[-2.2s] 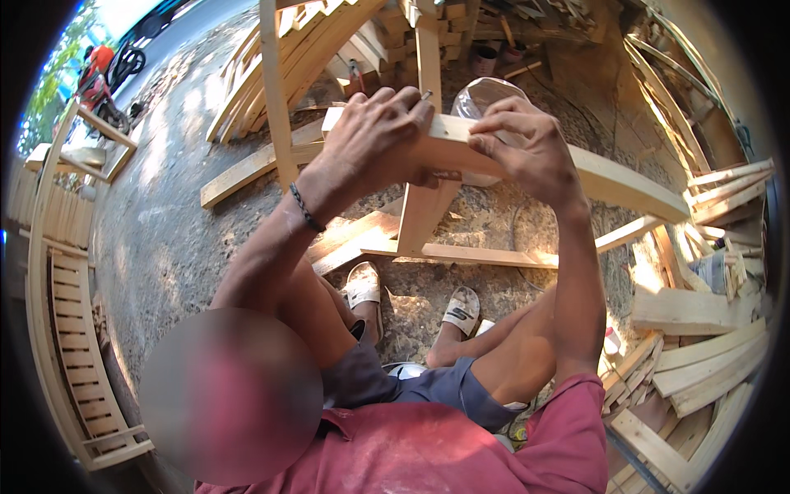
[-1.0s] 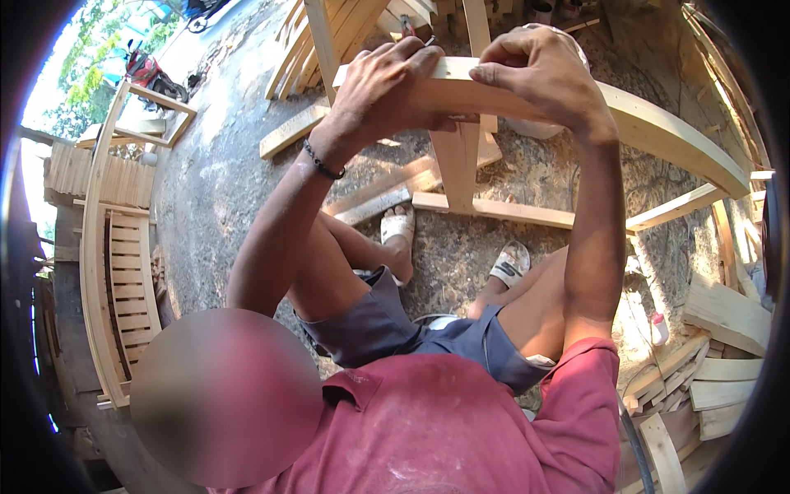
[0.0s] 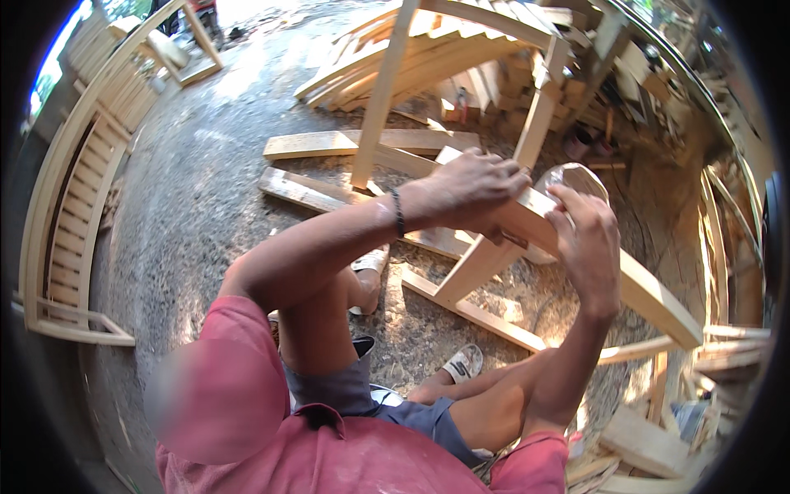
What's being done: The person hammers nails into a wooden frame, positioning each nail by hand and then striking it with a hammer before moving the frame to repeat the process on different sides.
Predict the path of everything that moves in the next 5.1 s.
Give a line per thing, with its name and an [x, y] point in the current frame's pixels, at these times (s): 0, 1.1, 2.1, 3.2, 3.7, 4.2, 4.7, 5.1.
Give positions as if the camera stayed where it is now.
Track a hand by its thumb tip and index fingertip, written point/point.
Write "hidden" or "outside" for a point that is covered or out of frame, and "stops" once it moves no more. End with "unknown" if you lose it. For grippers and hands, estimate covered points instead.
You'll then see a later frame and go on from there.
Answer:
wooden chair frame with curved rail: [528, 222] [544, 215] [478, 240] [492, 180] [494, 177] [519, 218] [549, 246] [543, 249]
steel nail: hidden [524, 157] hidden hidden hidden hidden hidden [497, 173]
left hand: [495, 240]/[513, 184] [505, 224]/[509, 173] [500, 156]/[516, 129] [478, 136]/[489, 111] [470, 139]/[482, 117] [454, 200]/[470, 161] [484, 242]/[507, 197] [481, 240]/[510, 189]
right hand: [555, 211]/[555, 194] [564, 181]/[565, 167] [498, 187]/[523, 193] [507, 210]/[508, 220] [504, 216]/[511, 213] [493, 242]/[506, 225] [497, 256]/[502, 240] [497, 258]/[505, 243]

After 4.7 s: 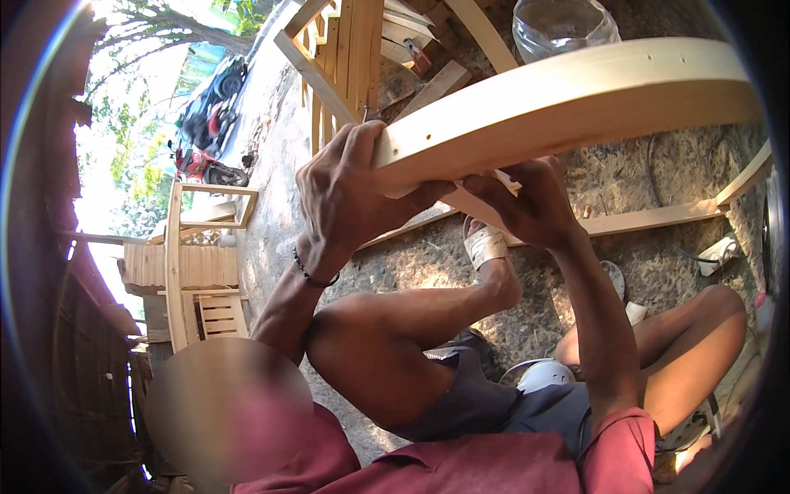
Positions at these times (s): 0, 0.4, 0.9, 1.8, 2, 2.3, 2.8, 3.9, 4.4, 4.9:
wooden chair frame with curved rail: [525, 111] [517, 123] [507, 137] [509, 135] [510, 132] [503, 134] [498, 131] [428, 32] [410, 38] [411, 38]
left hand: [444, 180]/[396, 123] [439, 181]/[392, 112] [426, 199]/[394, 119] [429, 185]/[392, 111] [427, 181]/[392, 114] [435, 183]/[392, 118] [434, 184]/[388, 115] [416, 120]/[365, 53] [410, 126]/[356, 61] [407, 129]/[353, 66]
right hand: [466, 183]/[465, 158] [478, 182]/[474, 157] [484, 189]/[477, 161] [488, 199]/[476, 169] [487, 190]/[481, 164] [488, 185]/[478, 165] [481, 180]/[477, 159] [458, 117]/[468, 121] [435, 128]/[445, 117] [446, 120]/[449, 121]

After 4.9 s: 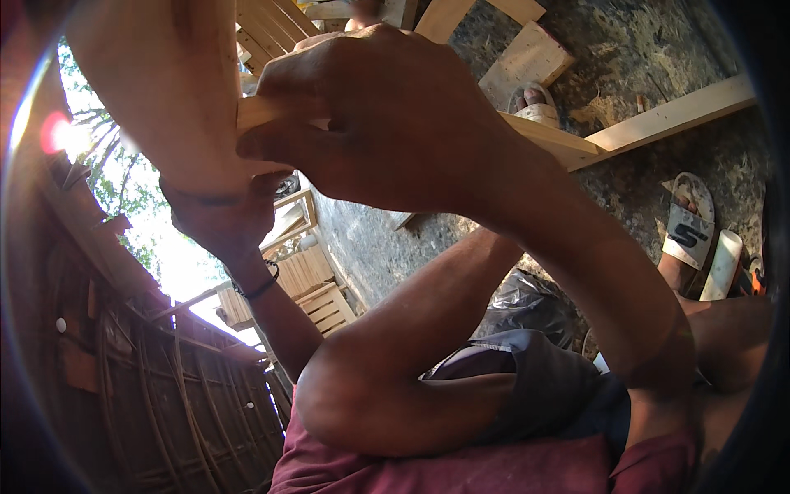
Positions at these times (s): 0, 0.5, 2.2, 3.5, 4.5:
wooden chair frame with curved rail: [185, 80] [307, 42] [243, 91] [267, 51] [289, 38]
steel nail: hidden [606, 82] [112, 320] [185, 362] [185, 362]
steel nail: hidden hidden [214, 116] [207, 153] [213, 149]
left hand: [292, 152]/[200, 129] [314, 165]/[207, 136] [320, 166]/[213, 136] [320, 197]/[195, 170] [326, 197]/[212, 165]

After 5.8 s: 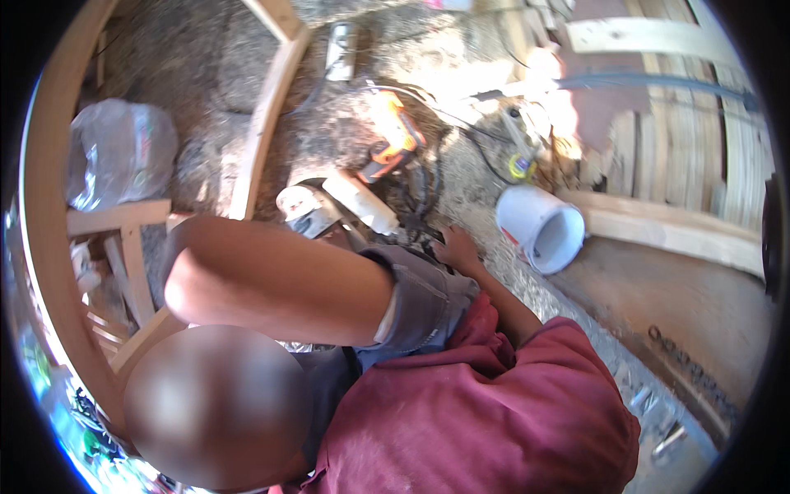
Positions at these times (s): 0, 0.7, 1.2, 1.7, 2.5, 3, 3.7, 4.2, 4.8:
wooden chair frame with curved rail: [49, 247] [105, 294] [102, 286] [100, 276] [105, 283] [107, 285] [63, 266] [99, 305] [99, 307]
claw hammer with yellow grip: hidden [261, 52] [65, 408] hidden hidden hidden [149, 250] [177, 157] [236, 144]
steel nail: hidden [104, 395] [99, 382] [98, 376] [101, 382] [102, 383] hidden hidden hidden
left hand: [116, 359]/[76, 358] [143, 390]/[108, 402] [143, 380]/[107, 395] [144, 378]/[108, 388] [142, 384]/[113, 394] [149, 387]/[111, 394] [91, 330]/[71, 329] [61, 325]/[53, 324] [59, 332]/[54, 330]
right hand: [436, 243]/[441, 230] [284, 115]/[263, 82] [94, 441]/[83, 408] unknown

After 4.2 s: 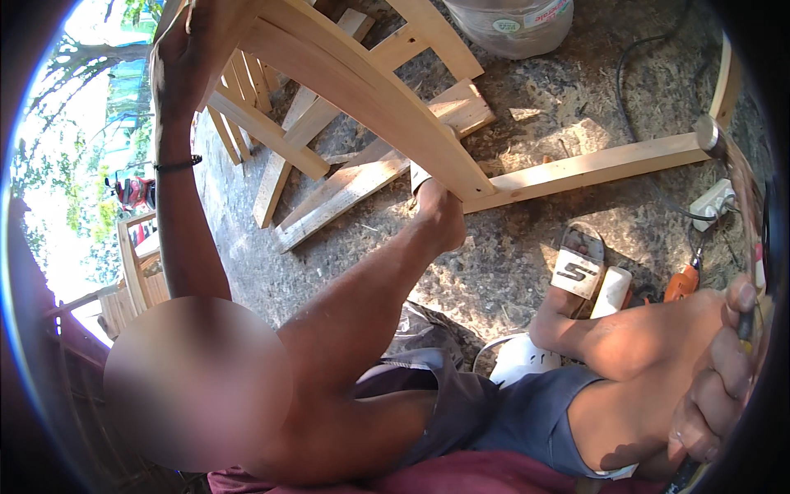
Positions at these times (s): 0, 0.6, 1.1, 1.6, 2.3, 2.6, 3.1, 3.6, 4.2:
wooden chair frame with curved rail: [302, 56] [300, 59] [274, 81] [314, 197] stops
claw hammer with yellow grip: [748, 284] [728, 305] [703, 306] [734, 299] [693, 308] [694, 292] [707, 293] [720, 287] [710, 296]
steel nail: hidden hidden hidden [96, 254] [89, 283] [93, 335] [170, 397] hidden hidden
left hand: [214, 18]/[204, 6] [200, 21]/[196, 14] [142, 80]/[166, 47] [117, 283]/[66, 209] [103, 319]/[80, 259] [113, 350]/[66, 313] [153, 415]/[165, 355] [290, 386]/[302, 376] [398, 356]/[400, 353]

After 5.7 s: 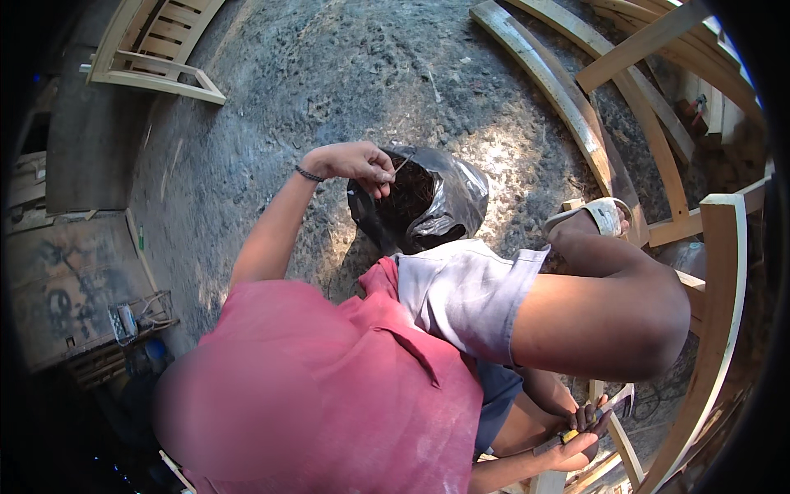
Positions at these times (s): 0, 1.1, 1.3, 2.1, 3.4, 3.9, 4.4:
wooden chair frame with curved rail: [720, 309] [720, 309] [720, 309] [720, 309] [690, 347] [690, 341] [685, 340]
claw hammer with yellow grip: [592, 420] [568, 436] [574, 437] [574, 447] [570, 448] [586, 457] [714, 407]
steel nail: [399, 167] [745, 285] [741, 289] [736, 311] [713, 316] stops
left hand: [389, 179]/[388, 184] [734, 313]/[738, 303] [728, 309]/[736, 301] [727, 320]/[734, 315] [690, 286]/[684, 276] [687, 288]/[687, 269] [678, 283]/[674, 277]
right hand: [602, 432]/[608, 404] [572, 434]/[577, 419] [576, 437]/[582, 420] [577, 451]/[583, 429] [572, 450]/[578, 431] [580, 461]/[587, 439] [688, 383]/[710, 388]

